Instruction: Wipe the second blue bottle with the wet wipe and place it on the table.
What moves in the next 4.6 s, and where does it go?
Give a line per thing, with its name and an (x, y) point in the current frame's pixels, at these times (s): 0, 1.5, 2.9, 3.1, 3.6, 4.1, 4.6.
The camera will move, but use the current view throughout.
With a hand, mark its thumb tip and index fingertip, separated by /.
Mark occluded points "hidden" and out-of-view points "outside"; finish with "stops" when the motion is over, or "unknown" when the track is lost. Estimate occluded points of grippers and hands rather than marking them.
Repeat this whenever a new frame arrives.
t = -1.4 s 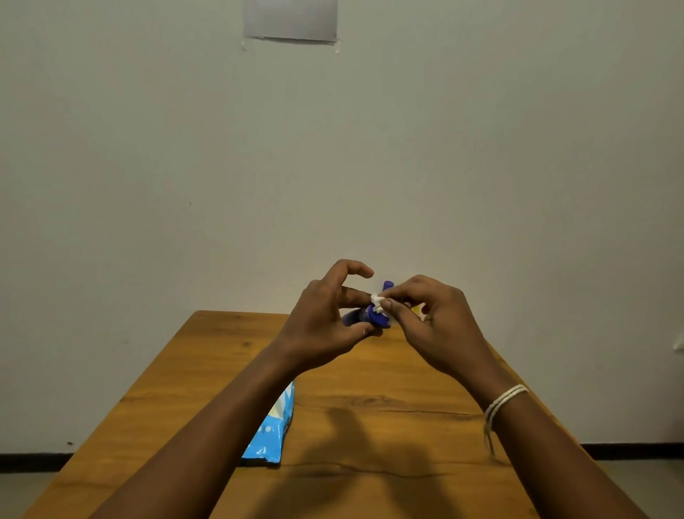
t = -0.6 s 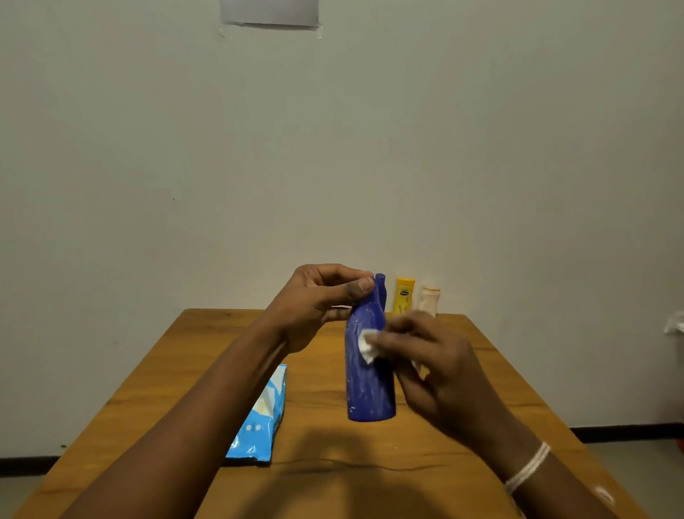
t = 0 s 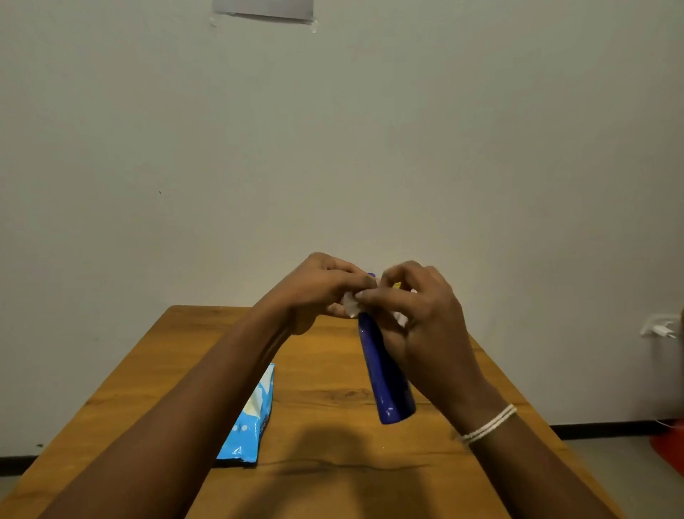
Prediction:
dark blue plastic bottle: (383, 364) (348, 281) (356, 264) (369, 260) (353, 258) (362, 254) (339, 254)
white wet wipe: (354, 304) (343, 270) (354, 236) (371, 188) (356, 221) (361, 213) (361, 235)
left hand: (370, 286)/(375, 293) (344, 222)/(347, 215) (356, 212)/(366, 169) (361, 203)/(354, 146) (348, 203)/(347, 149) (370, 191)/(370, 171) (364, 193)/(362, 197)
right hand: (370, 312)/(364, 298) (351, 286)/(350, 262) (358, 248)/(362, 231) (378, 185)/(382, 173) (369, 226)/(363, 211) (371, 210)/(369, 198) (368, 243)/(366, 228)

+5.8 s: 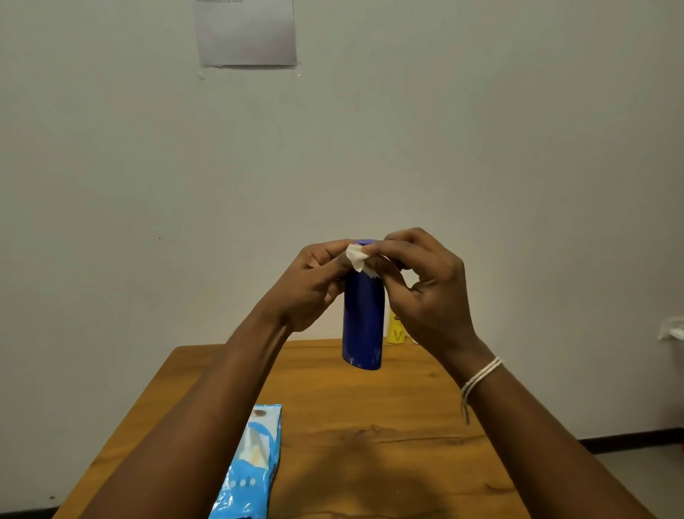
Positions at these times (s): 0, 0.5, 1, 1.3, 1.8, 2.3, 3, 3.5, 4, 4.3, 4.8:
dark blue plastic bottle: (363, 307) (347, 295) (361, 275) (351, 288) (347, 281) (347, 274) (352, 286) (335, 283) (315, 299) (312, 282) (313, 307)
white wet wipe: (359, 259) (358, 301) (370, 322) (358, 322) (366, 344) (389, 317) (369, 320) (350, 333) (328, 359) (304, 303) (324, 349)
left hand: (353, 254)/(376, 256) (345, 239)/(366, 248) (352, 221)/(348, 227) (361, 236)/(349, 241) (334, 228)/(328, 241) (321, 225)/(318, 235) (337, 243)/(337, 207) (323, 237)/(320, 208) (306, 223)/(308, 211) (306, 228)/(303, 220) (305, 195)/(312, 219)
right hand: (376, 261)/(370, 242) (372, 307)/(365, 287) (381, 334)/(377, 310) (369, 327)/(364, 310) (376, 343)/(373, 324) (395, 313)/(402, 300) (381, 327)/(373, 306) (362, 331)/(354, 313) (346, 363)/(336, 342) (325, 310)/(318, 291) (339, 354)/(332, 333)

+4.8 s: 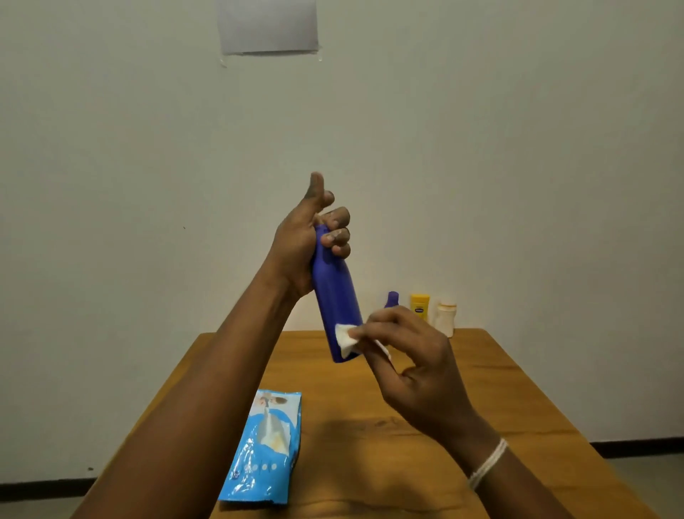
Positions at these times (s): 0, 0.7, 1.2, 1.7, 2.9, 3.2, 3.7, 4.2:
dark blue plastic bottle: (336, 296) (346, 333) (360, 337) (381, 320) (364, 315) stops
white wet wipe: (347, 339) (354, 304) (369, 296) (392, 295) (393, 383) (393, 384) (394, 389) (395, 382)
left hand: (328, 182)/(336, 206) (353, 205)/(389, 223) (373, 232)/(413, 280) (377, 269)/(385, 246) (370, 299)/(362, 288) (371, 303)/(363, 291) stops
right hand: (362, 344)/(355, 323) (363, 317)/(363, 292) (377, 305)/(378, 288) (403, 306)/(397, 288) (400, 387)/(395, 378) (400, 388)/(394, 378) (400, 394)/(394, 387) (392, 388)/(394, 389)

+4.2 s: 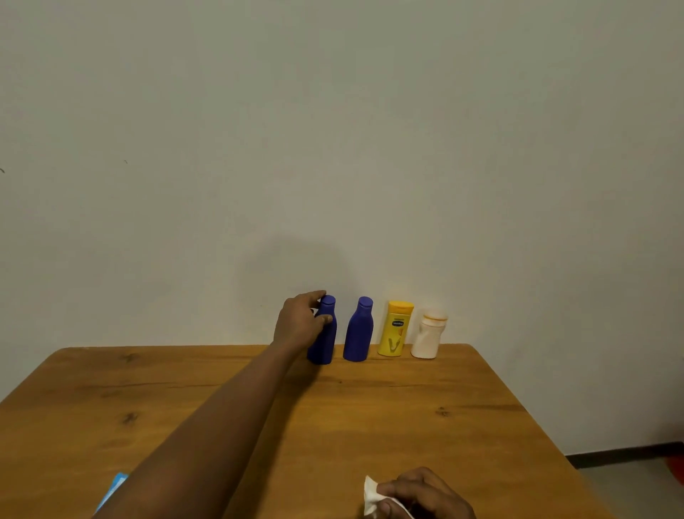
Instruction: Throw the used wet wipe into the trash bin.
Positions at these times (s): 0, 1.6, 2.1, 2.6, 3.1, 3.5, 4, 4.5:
white wet wipe: (374, 495) (630, 428) (631, 497) (585, 463) hidden hidden hidden hidden
light blue wet wipes pack: (111, 490) (111, 490) (111, 490) (111, 490) (111, 490) (111, 490) outside (190, 390)
left hand: (328, 316)/(319, 291) (620, 416)/(617, 419) (658, 503)/(639, 506) (608, 460)/(558, 453) (581, 391)/(566, 383) (235, 423)/(228, 418) outside (190, 376)/(178, 401)
right hand: (370, 517)/(372, 505) (619, 414)/(615, 412) (638, 514)/outside (613, 483)/(597, 476) (576, 394)/(575, 389) (330, 440)/(328, 441) outside (230, 373)/(233, 378)

